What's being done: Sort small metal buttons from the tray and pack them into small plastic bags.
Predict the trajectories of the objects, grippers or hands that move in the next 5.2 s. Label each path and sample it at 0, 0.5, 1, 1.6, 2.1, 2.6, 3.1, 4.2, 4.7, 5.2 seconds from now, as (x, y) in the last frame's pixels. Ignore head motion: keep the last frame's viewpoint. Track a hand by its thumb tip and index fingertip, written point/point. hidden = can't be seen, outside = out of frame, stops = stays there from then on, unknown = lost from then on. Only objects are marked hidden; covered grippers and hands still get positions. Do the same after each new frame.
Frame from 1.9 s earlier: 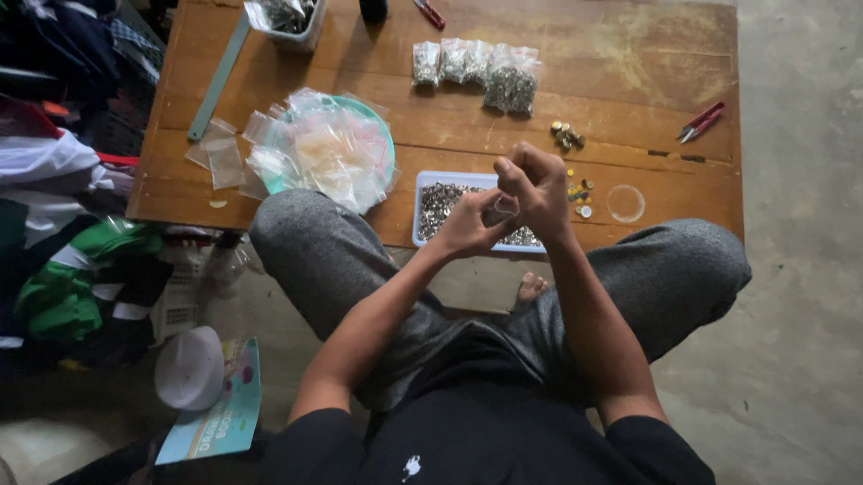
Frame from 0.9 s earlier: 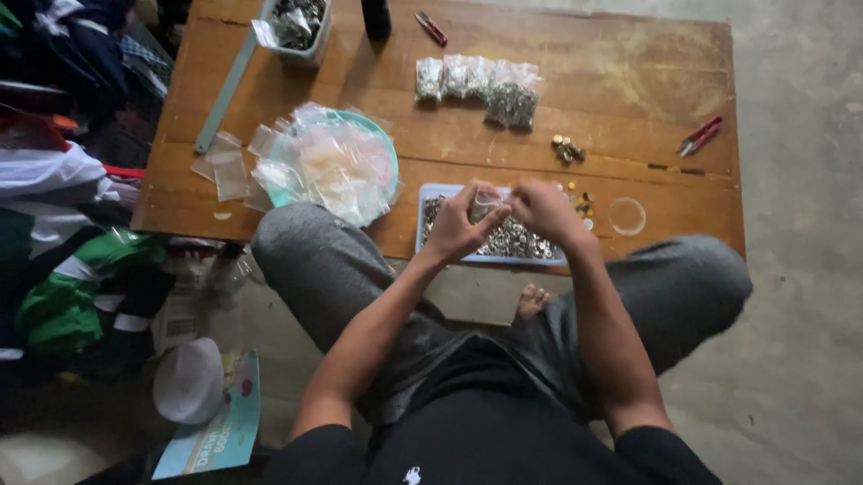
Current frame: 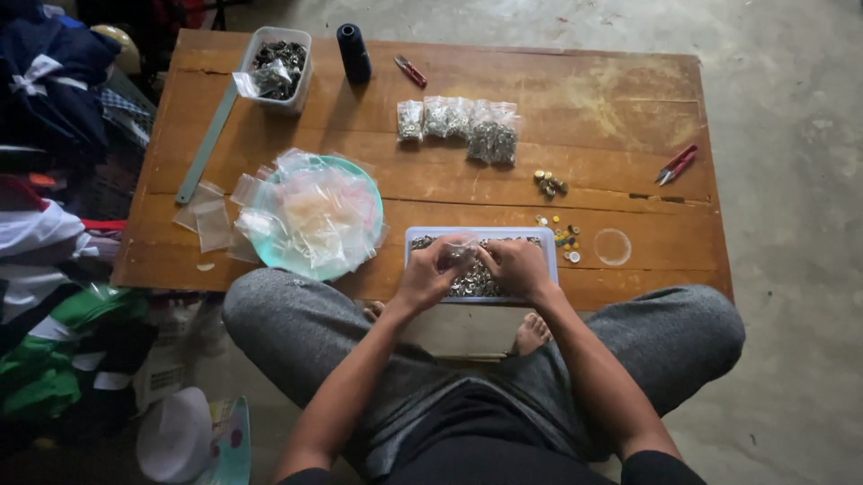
small clear zip bag of metal buttons: (458, 255) (461, 258) (463, 257) (465, 263) stops
left hand: (477, 266)/(470, 239) (474, 277)/(464, 252) (478, 270)/(464, 261) (477, 277)/(468, 264) (486, 275)/(481, 254) (486, 275)/(475, 259) stops
right hand: (475, 252)/(494, 262) (491, 246)/(492, 248) (498, 245)/(499, 243) (505, 244)/(493, 241) (495, 253)/(490, 244) (500, 253)/(492, 247) (473, 260)/(471, 253) (494, 254)/(482, 247) (473, 256)/(470, 247) (482, 272)/(478, 260)

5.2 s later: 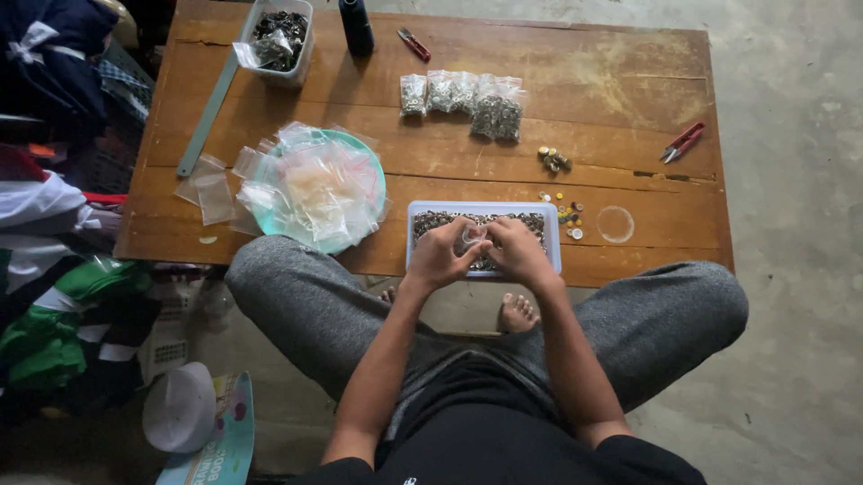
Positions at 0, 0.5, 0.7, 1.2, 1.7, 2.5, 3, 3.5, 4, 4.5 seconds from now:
right hand: (485, 247)/(482, 235) (471, 243)/(476, 233) (475, 244)/(478, 229) (476, 234)/(473, 230) (474, 243)/(479, 242) (469, 240)/(481, 238) (470, 240)/(478, 234) (474, 238)/(475, 223) (485, 232)/(483, 220) (478, 239)/(479, 225)

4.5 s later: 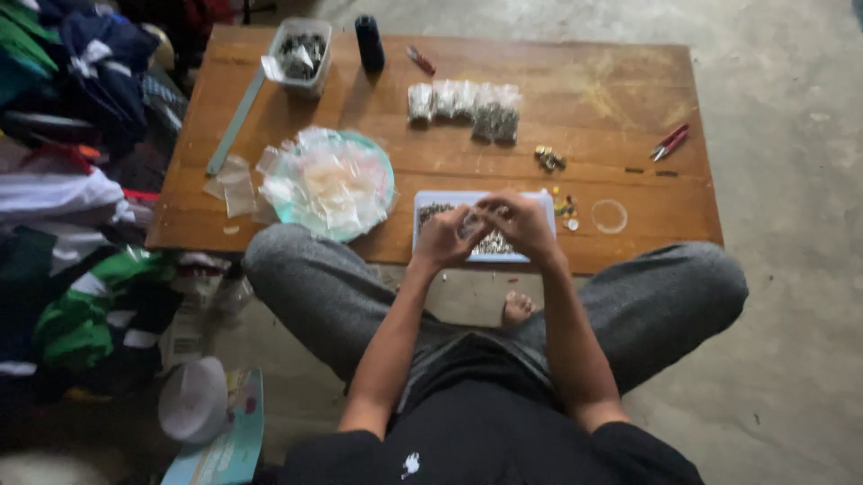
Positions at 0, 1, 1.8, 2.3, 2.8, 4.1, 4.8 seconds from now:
small clear zip bag of metal buttons: (469, 224) (466, 220) (470, 218) (473, 201) (453, 181) (455, 187) (460, 193)
left hand: (488, 229)/(474, 222) (479, 222)/(468, 218) (485, 221)/(474, 216) (491, 204)/(478, 201) (474, 176)/(461, 174) (477, 179)/(465, 180) (482, 186)/(469, 186)
right hand: (479, 215)/(479, 202) (476, 224)/(480, 230) (487, 199)/(489, 186) (487, 189)/(483, 187) (485, 201)/(479, 189) (474, 214)/(474, 210) (485, 205)/(479, 202)

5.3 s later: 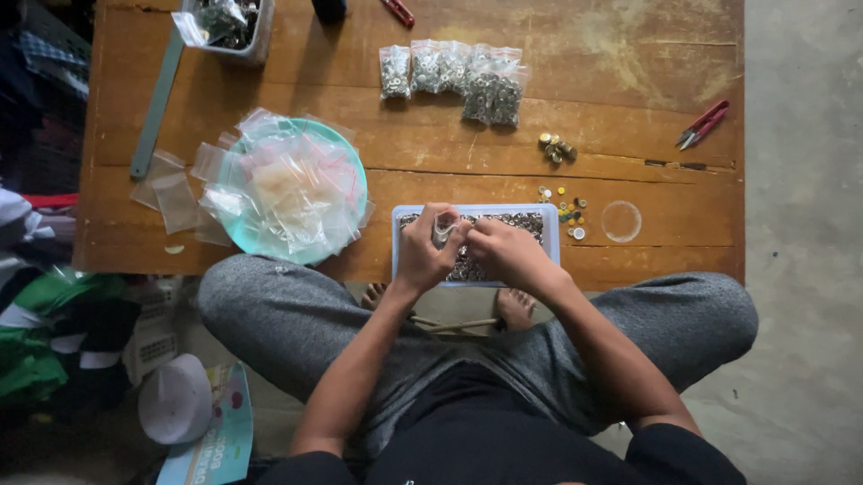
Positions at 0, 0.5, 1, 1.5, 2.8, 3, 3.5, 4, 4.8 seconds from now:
small clear zip bag of metal buttons: (444, 228) (449, 228) (450, 231) (461, 233) (454, 235) (458, 240) (465, 249) (452, 242) (461, 250)
left hand: (470, 221)/(454, 219) (475, 224)/(460, 222) (475, 229)/(461, 224) (484, 235)/(473, 229) (468, 254)/(465, 228) (473, 252)/(475, 231) (478, 256)/(471, 245) (465, 237)/(464, 236) (480, 262)/(468, 245)
right hand: (472, 248)/(467, 240) (486, 232)/(476, 234) (483, 233)/(467, 226) (488, 218)/(475, 211) (481, 239)/(478, 235) (483, 225)/(477, 213) (476, 235)/(472, 233) (479, 268)/(467, 252) (475, 248)/(462, 242)

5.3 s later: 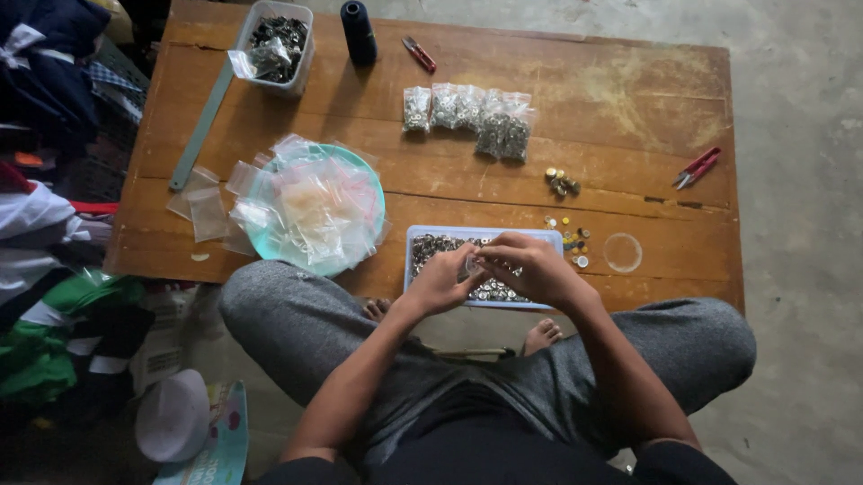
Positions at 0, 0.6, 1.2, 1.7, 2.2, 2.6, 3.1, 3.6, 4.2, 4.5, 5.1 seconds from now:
small clear zip bag of metal buttons: (472, 265) (474, 267) (474, 235) (466, 262) (453, 250) (462, 253) (477, 260) (478, 265) (458, 257) (454, 256) (474, 268)
left hand: (492, 274)/(480, 263) (493, 274)/(487, 265) (492, 243)/(485, 227) (489, 266)/(483, 259) (476, 247)/(467, 248) (485, 252)/(476, 250) (486, 266)/(478, 258) (497, 275)/(484, 262) (473, 259)/(465, 253) (474, 259)/(465, 250) (483, 278)/(480, 259)
right hand: (488, 269)/(474, 254) (531, 370)/(485, 347) (555, 383)/(491, 391) (543, 309)/(498, 344) (489, 285)/(495, 268) (492, 278)/(491, 277) (508, 261)/(510, 257) (495, 264)/(486, 263) (473, 256)/(481, 255) (483, 283)/(483, 272) (490, 269)/(485, 262)

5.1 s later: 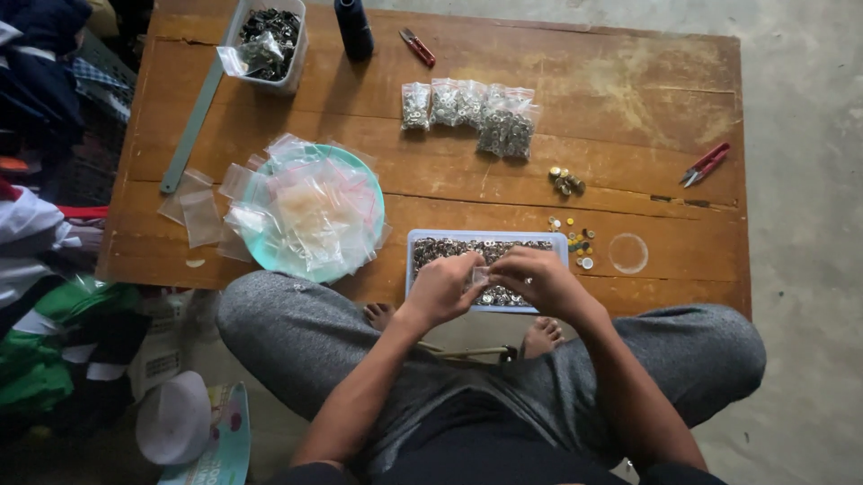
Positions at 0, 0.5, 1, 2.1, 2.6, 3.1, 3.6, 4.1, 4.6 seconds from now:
left hand: (485, 286)/(482, 267) (495, 285)/(489, 266) (484, 265)/(476, 249) (494, 272)/(484, 247) (495, 268)/(484, 258) (497, 269)/(483, 257) (502, 281)/(484, 264) (499, 275)/(488, 257) (491, 264)/(478, 253)
right hand: (493, 279)/(488, 272) (496, 278)/(488, 265) (513, 261)/(510, 254) (498, 276)/(491, 270) (497, 267)/(489, 263) (498, 269)/(492, 261) (513, 251)/(508, 245) (508, 249)/(504, 243) (491, 263)/(491, 253)

